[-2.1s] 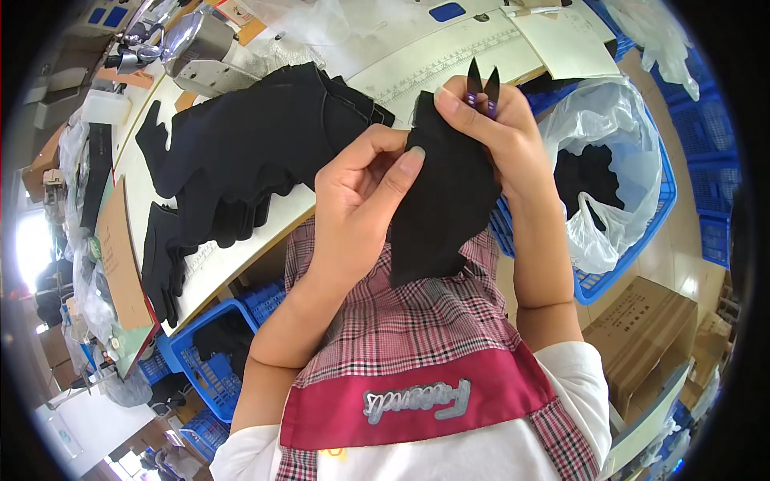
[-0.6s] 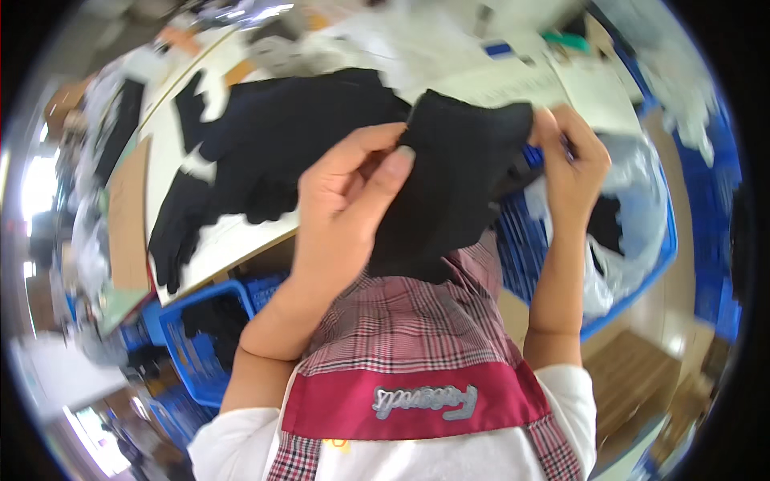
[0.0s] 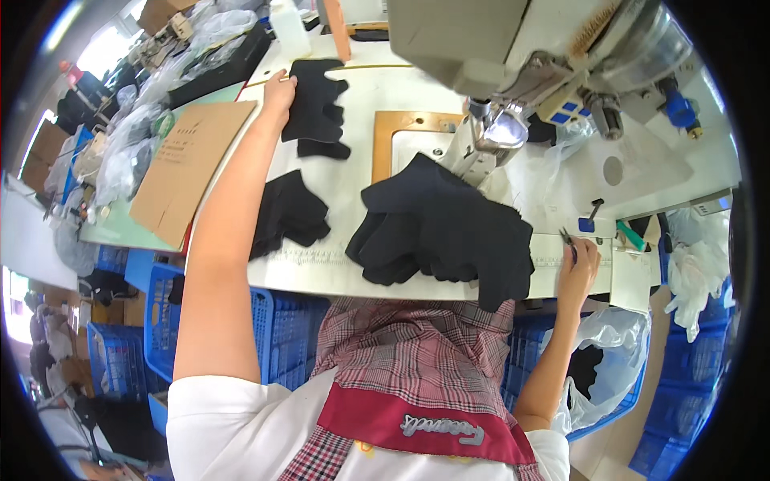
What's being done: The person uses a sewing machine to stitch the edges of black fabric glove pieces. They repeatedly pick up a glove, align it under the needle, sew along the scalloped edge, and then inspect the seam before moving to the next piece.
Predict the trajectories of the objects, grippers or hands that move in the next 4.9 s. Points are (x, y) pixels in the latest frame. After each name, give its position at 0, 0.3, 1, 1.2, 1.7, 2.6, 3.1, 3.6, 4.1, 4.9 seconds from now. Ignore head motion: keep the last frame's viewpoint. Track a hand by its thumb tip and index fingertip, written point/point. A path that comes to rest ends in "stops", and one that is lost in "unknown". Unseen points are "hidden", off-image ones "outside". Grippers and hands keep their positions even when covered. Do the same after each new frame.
black scalloped fabric piece: (315, 101) (315, 129) (338, 118) stops
black scalloped fabric piece: (451, 219) (451, 219) (457, 231) (482, 230) (462, 200) (457, 194) (447, 183) (445, 184) (457, 192) (483, 190)
left hand: (296, 75)/(286, 70) (299, 102)/(282, 94) (473, 250)/(504, 204) (475, 246)/(495, 201) (458, 147)/(452, 160) (456, 132)/(452, 144) (456, 128)/(451, 139) (457, 132)/(452, 142) (459, 130)/(458, 136) (426, 188)/(462, 168)
right hand: (567, 249)/(576, 237) (523, 261)/(543, 238) (490, 245)/(516, 227) (504, 238)/(515, 221) (491, 246)/(502, 163) (502, 183)/(494, 144) (493, 183)/(490, 143) (494, 182)/(491, 144) (496, 193)/(489, 151) (504, 182)/(495, 147)

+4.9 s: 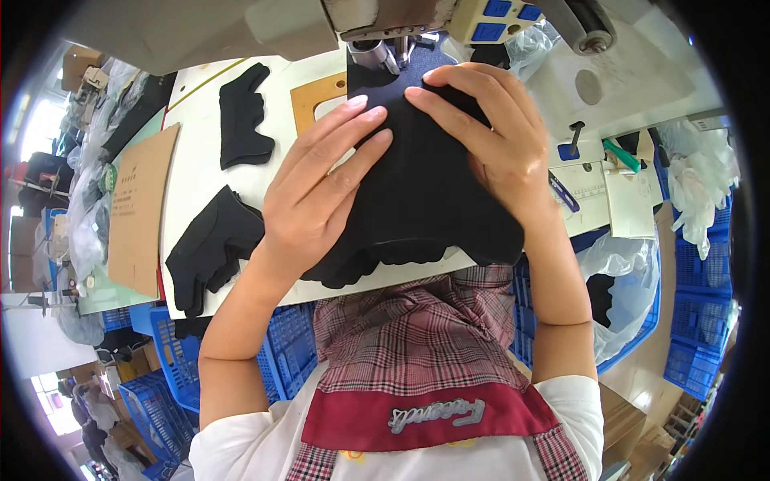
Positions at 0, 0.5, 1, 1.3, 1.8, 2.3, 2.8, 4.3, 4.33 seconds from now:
black scalloped fabric piece: (415, 156) (407, 122) (402, 107) (402, 85) (415, 58) (415, 48) (358, 72) (242, 118) (242, 118)
black scalloped fabric piece: (411, 233) (411, 233) (411, 233) (411, 233) (411, 233) (411, 233) (411, 233) (423, 208) (426, 202)
left hand: (354, 166)/(386, 133) (349, 135)/(380, 99) (352, 110)/(378, 78) (355, 106)/(374, 74) (364, 101)/(367, 78) (358, 87)/(355, 80) (336, 108)/(333, 104) (422, 189)/(423, 136) (418, 177)/(413, 133)
right hand: (452, 130)/(424, 93) (472, 184)/(438, 130) (454, 151)/(414, 97) (445, 132)/(415, 88) (438, 122)/(416, 88) (439, 103)/(428, 73) (436, 103)/(434, 78) (462, 176)/(470, 135) (465, 166)/(475, 123)

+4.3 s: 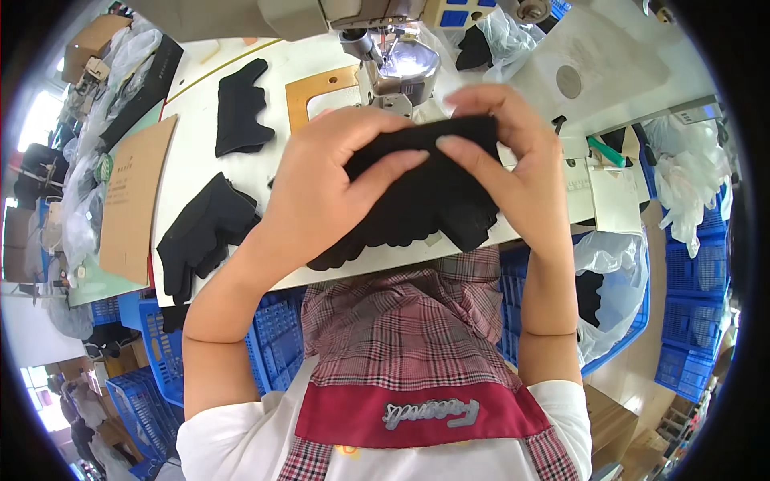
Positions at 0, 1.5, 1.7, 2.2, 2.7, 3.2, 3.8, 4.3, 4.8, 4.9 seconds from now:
black scalloped fabric piece: (411, 178) (371, 144) (358, 140) (356, 146) (369, 146) (391, 155) (403, 127) (394, 104) (393, 85) (391, 72)
left hand: (405, 160)/(401, 120) (367, 74)/(369, 88) (365, 75)/(365, 86) (361, 89)/(365, 96) (369, 86)/(373, 92) (373, 85)/(375, 87) (342, 139)/(370, 106) (342, 112)/(369, 83) (344, 96)/(367, 68) (345, 96)/(363, 68)
right hand: (449, 150)/(460, 111) (429, 116)/(413, 78) (426, 117)/(410, 78) (427, 123)/(406, 82) (438, 127)/(410, 84) (427, 141)/(406, 101) (437, 133)/(417, 90) (453, 149)/(417, 102) (439, 116)/(402, 76) (436, 118)/(396, 79)

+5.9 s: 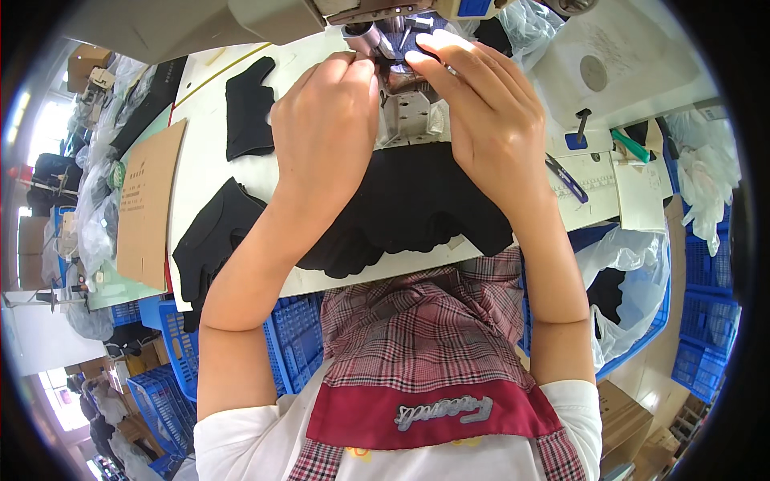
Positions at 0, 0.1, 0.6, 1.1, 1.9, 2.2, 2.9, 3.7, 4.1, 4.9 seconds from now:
black scalloped fabric piece: (407, 42) (405, 42) (367, 62) (398, 44) (248, 108) stops
black scalloped fabric piece: (403, 202) (403, 202) (403, 202) (403, 202) (408, 200) (419, 195) (388, 158) (384, 149) (372, 146) (379, 147)
left hand: (369, 80)/(362, 71) (366, 77)/(359, 69) (355, 95)/(336, 107) (321, 36)/(337, 47) (368, 152)/(365, 123) (408, 160)/(404, 131) (382, 85)/(385, 106) (374, 75)/(377, 90) (368, 77)/(371, 85) (364, 85)/(375, 86)
right hand: (450, 94)/(430, 61) (452, 88)/(428, 57) (449, 87)/(430, 58) (452, 96)/(434, 61) (457, 183)/(479, 147) (465, 143)/(475, 115) (452, 130)/(426, 79) (440, 114)/(422, 71) (439, 121)/(422, 79) (445, 123)/(424, 78)

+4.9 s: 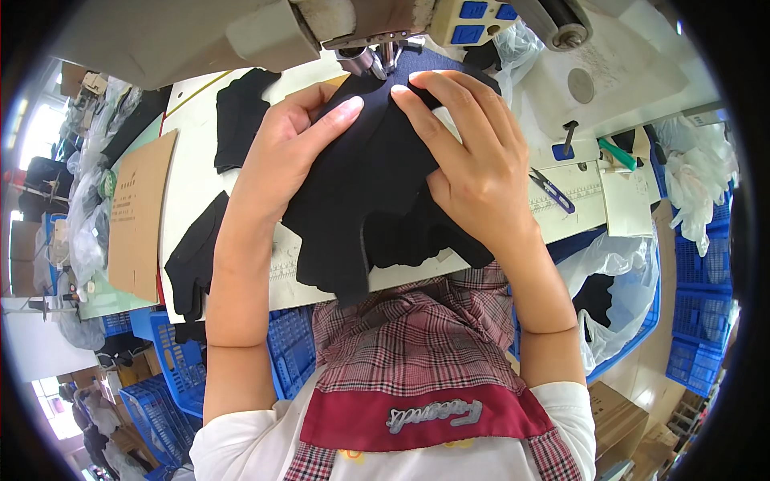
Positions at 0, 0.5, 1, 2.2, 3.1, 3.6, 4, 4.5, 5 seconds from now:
black scalloped fabric piece: (371, 166) (400, 177) (415, 152) (400, 87) (401, 60) (386, 68) (370, 65) (240, 107) (240, 121)
black scalloped fabric piece: (415, 234) (415, 234) (415, 234) (415, 234) (415, 234) (415, 234) (415, 234) (415, 234) (406, 211)
left hand: (356, 102)/(366, 102) (360, 102)/(365, 96) (337, 156)/(373, 118) (352, 107)/(362, 80) (355, 93)/(356, 81) (346, 99)/(337, 95) (320, 63)/(349, 90) (219, 101)/(219, 102) (389, 178)/(387, 145)
right hand: (434, 140)/(415, 96) (430, 159)/(410, 117) (446, 151)/(424, 111) (439, 134)/(402, 95) (438, 107)/(422, 79) (434, 105)/(425, 80) (431, 111)/(419, 81) (447, 192)/(456, 157) (437, 179)/(438, 149)

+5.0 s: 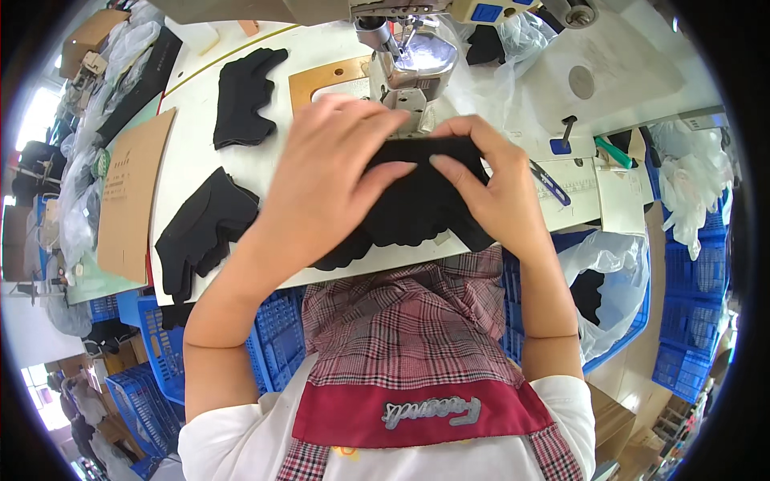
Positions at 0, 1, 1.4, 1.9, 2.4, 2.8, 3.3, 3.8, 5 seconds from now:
black scalloped fabric piece: (409, 186) (376, 150) (368, 146) (356, 153) (368, 142) (382, 148) (404, 145) (409, 107) (424, 49)
left hand: (392, 156)/(392, 123) (373, 67)/(374, 84) (369, 63)/(369, 78) (368, 87)/(368, 91) (365, 76)/(369, 86) (371, 77)/(376, 78) (333, 130)/(349, 93) (347, 125)/(378, 88) (365, 82)/(377, 63)
right hand: (439, 160)/(441, 131) (440, 117)/(422, 71) (433, 119)/(420, 75) (434, 126)/(418, 81) (438, 120)/(419, 76) (435, 137)/(417, 92) (444, 122)/(420, 85) (468, 166)/(451, 124) (431, 117)/(424, 80)

